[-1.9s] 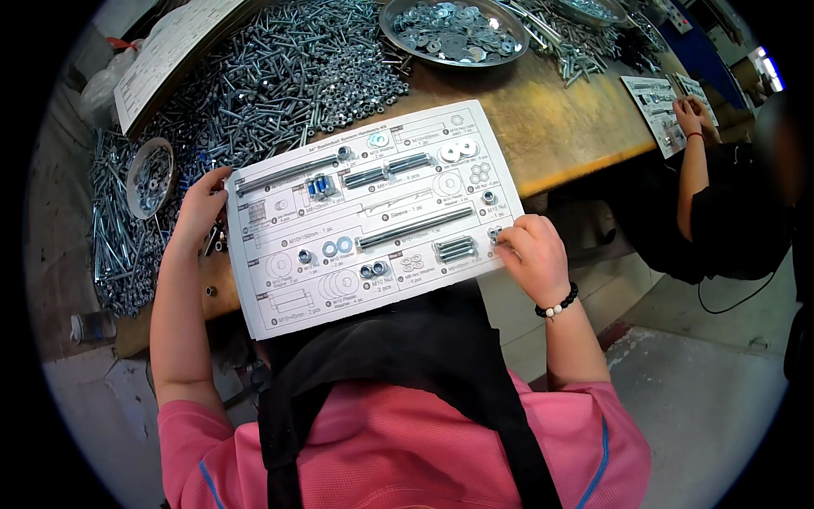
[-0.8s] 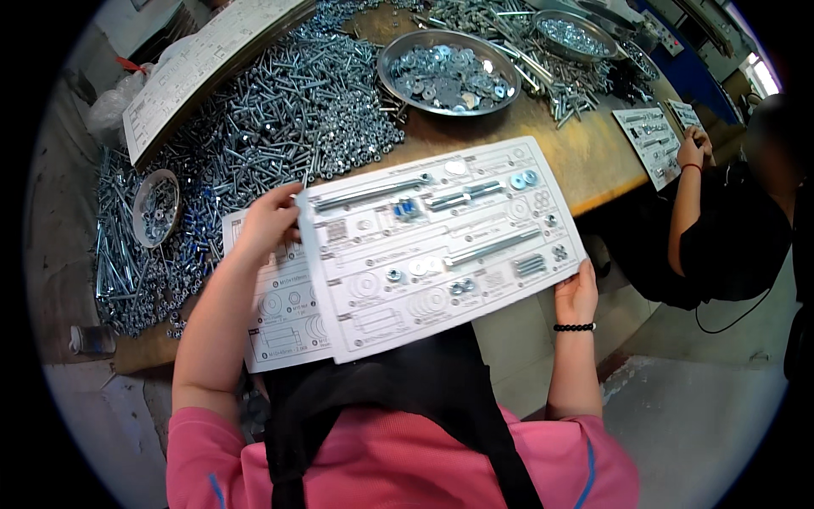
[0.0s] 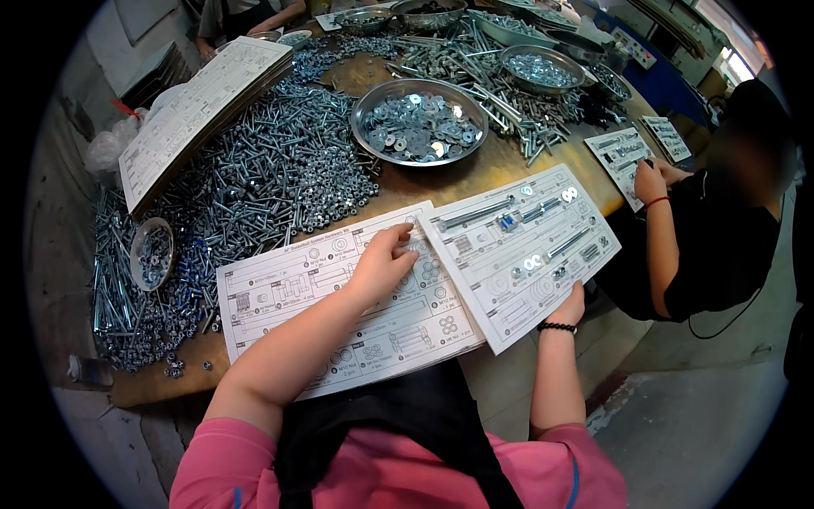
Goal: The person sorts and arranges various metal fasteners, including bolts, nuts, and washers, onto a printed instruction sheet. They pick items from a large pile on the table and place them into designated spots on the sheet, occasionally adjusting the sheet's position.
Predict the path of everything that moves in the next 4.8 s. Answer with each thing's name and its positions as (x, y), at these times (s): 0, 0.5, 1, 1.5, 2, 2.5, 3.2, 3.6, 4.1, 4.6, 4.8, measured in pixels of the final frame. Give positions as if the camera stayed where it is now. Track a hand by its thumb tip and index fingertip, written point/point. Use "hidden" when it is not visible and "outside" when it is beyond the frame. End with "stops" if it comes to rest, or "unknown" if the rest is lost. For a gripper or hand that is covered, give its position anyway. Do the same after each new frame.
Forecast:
instruction sheet filled with fasteners: (524, 252) (543, 231) stops
pair of short bolts: hidden hidden hidden hidden (224, 211) (309, 267) (405, 324) (410, 327) (414, 329) stops
pair of short bolts: hidden hidden hidden hidden (286, 202) (369, 249) (409, 342) (416, 337) (419, 338) (418, 339) (412, 341)
left hand: (411, 255)/(409, 228) (326, 294)/(328, 266) (243, 254)/(236, 230) (250, 220)/(252, 211) (227, 215)/(232, 208) (306, 266)/(310, 257) (392, 333)/(396, 323) (401, 335)/(401, 315) (414, 345)/(410, 321) (416, 348)/(413, 321) (405, 353)/(405, 323)
right hand: (575, 278)/(567, 265) (588, 263)/(582, 254) (429, 208)/(424, 192) (278, 208)/(282, 204) (289, 213)/(296, 208) (371, 241)/(372, 236) (426, 334)/(422, 330) (433, 338)/(430, 329) (472, 304)/(441, 286) (508, 296)/(469, 277) (533, 275)/(498, 254)

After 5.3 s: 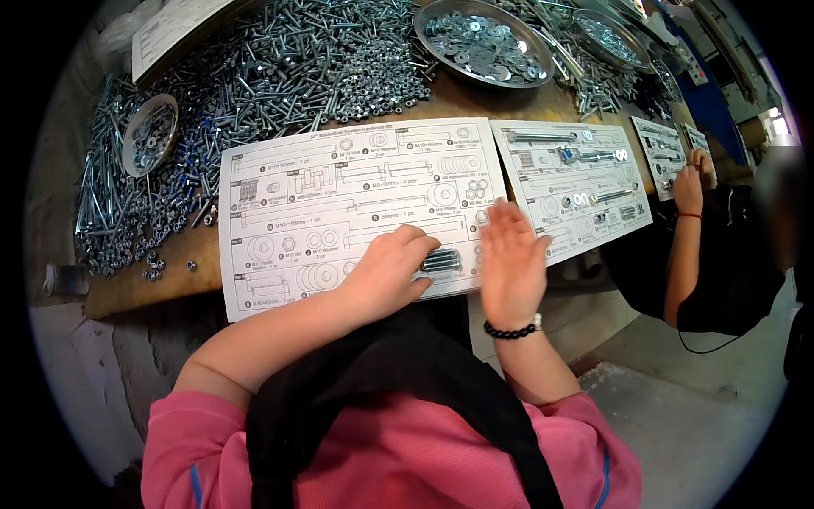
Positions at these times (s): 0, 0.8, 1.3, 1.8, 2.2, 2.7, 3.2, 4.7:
few small nuts: hidden hidden hidden (433, 101) (423, 102) (469, 167) (483, 245) (487, 255)
few small nuts: hidden hidden hidden (417, 96) (410, 98) (413, 113) (472, 226) (482, 251)
left hand: (423, 280)/(433, 246) (292, 143)/(294, 116) (372, 126)/(382, 115) (404, 116)/(406, 116) (400, 116)/(401, 117) (408, 127)/(416, 119) (456, 235)/(463, 232) (472, 261)/(483, 246)
right hand: (554, 233)/(509, 205) (418, 115)/(417, 106) (431, 111)/(434, 100) (434, 111)/(435, 101) (427, 111)/(427, 104) (475, 174)/(473, 166) (484, 259)/(484, 247) (491, 261)/(493, 250)

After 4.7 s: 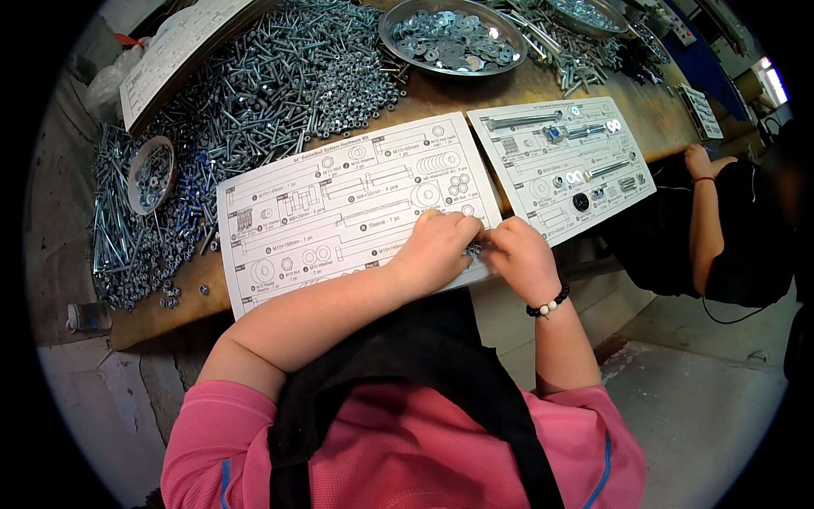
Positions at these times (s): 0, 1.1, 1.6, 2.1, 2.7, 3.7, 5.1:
pair of long bolts: hidden hidden hidden hidden hidden (212, 143) (207, 183)
pair of long bolts: hidden hidden hidden hidden hidden (232, 137) (259, 120)
left hand: (467, 254)/(475, 239) (235, 165)/(230, 144) (234, 131)/(242, 115) (217, 141)/(216, 134) (249, 138)/(257, 126) (210, 152)/(211, 147) (209, 189)/(208, 184)
right hand: (486, 253)/(487, 241) (367, 149)/(361, 139) (272, 126)/(277, 119) (276, 124)/(277, 122) (292, 108)/(291, 104) (236, 137)/(240, 137) (273, 125)/(273, 120)

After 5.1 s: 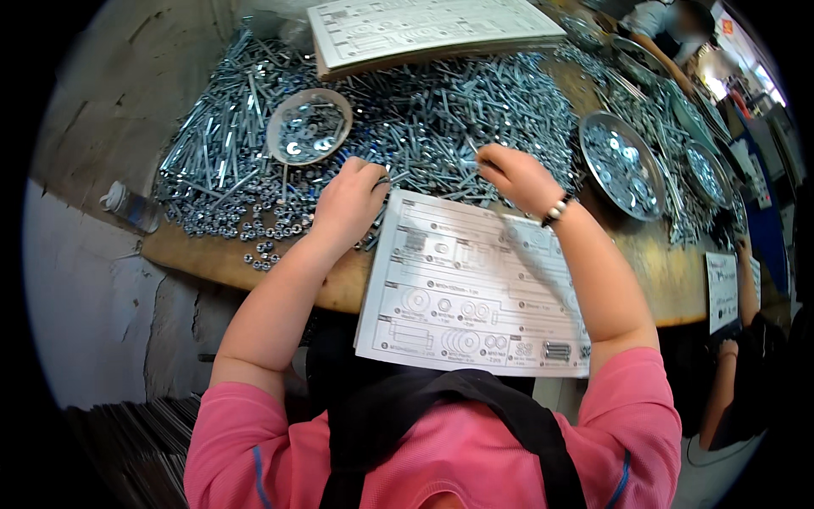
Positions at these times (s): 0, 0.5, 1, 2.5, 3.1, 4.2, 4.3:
pair of long bolts: (385, 178) (512, 261) (521, 276) (521, 264) stops
pair of long bolts: (476, 158) (549, 265) (559, 269) stops
left hand: (385, 186)/(383, 178) (495, 257)/(496, 249) (502, 278)/(506, 266) (504, 271)/(516, 251) (444, 268)/(453, 225) stops
right hand: (482, 170)/(480, 163) (567, 275)/(563, 271) (572, 276)/(569, 272) (555, 277)/(555, 261) (620, 188)/(623, 170) (619, 173)/(615, 175) (619, 172)/(615, 174)

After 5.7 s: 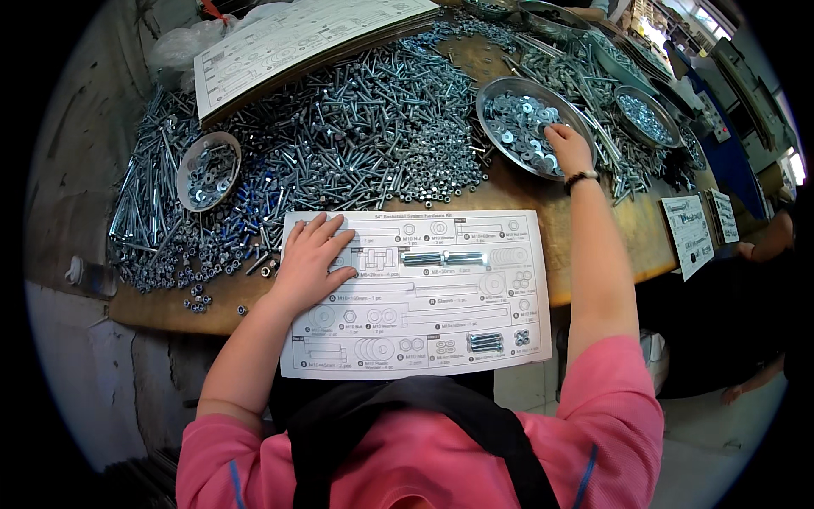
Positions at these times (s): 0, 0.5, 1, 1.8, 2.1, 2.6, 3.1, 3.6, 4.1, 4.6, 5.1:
stack of flat washers: (547, 130) (429, 293) (449, 282) (516, 253) stops
stack of flat washers: hidden hidden hidden (492, 326) (469, 304) (448, 303) (450, 302) (462, 297) (459, 236) (499, 251) (504, 253)
right hand: (546, 128)/(547, 126) (444, 277)/(416, 288) (432, 316)/(408, 322) (502, 297)/(485, 291) (503, 274)/(468, 263) (482, 276)/(442, 258) (484, 276)/(438, 259) (460, 306)/(441, 293) (516, 198)/(504, 183) (542, 195)/(537, 182) (553, 233)/(534, 221)

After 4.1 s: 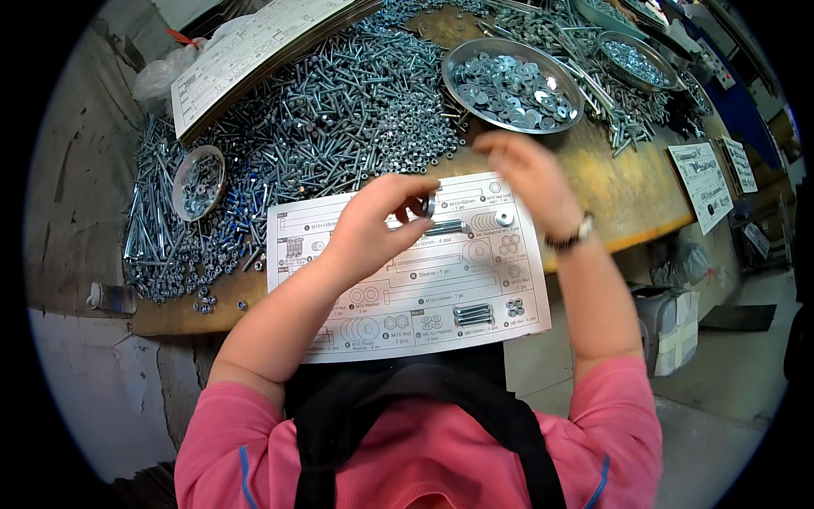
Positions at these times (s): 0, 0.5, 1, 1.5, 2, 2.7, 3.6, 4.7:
stack of flat washers: (429, 205) (491, 219) (497, 220) (486, 222) stops
few large hex nuts: hidden hidden hidden hidden hidden (238, 273) (252, 289) (340, 293)
large hex nut: hidden hidden hidden hidden hidden (237, 264) (236, 253) (391, 205)
left hand: (423, 226)/(432, 195) (485, 226)/(489, 211) (489, 227)/(493, 208) (311, 260)/(307, 235) (235, 278)/(225, 262) (244, 285)/(240, 275) (262, 294)/(249, 281) (339, 301)/(342, 286)
right hand: (490, 158)/(478, 144) (527, 153)/(522, 141) (544, 193)/(524, 183) (497, 196)/(485, 180) (289, 258)/(283, 249) (248, 259)/(250, 259) (248, 251)/(249, 250) (488, 217)/(489, 208)

